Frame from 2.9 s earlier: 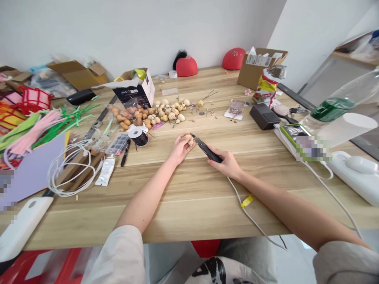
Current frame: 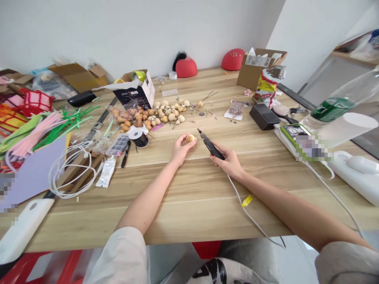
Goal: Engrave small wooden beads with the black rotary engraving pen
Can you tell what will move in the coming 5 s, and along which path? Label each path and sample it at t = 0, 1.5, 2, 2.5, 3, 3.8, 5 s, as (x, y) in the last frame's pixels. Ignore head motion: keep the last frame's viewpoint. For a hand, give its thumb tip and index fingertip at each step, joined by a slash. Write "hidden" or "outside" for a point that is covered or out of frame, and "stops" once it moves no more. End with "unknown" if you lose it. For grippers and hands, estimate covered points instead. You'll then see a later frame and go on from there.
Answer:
left hand: (197, 142)/(191, 135) (194, 137)/(190, 137) (193, 136)/(191, 136) stops
right hand: (211, 158)/(209, 143) (210, 159)/(207, 145) (210, 159)/(206, 145) (210, 159)/(207, 145) (210, 159)/(207, 145) (210, 161)/(204, 147) (210, 161)/(204, 150)

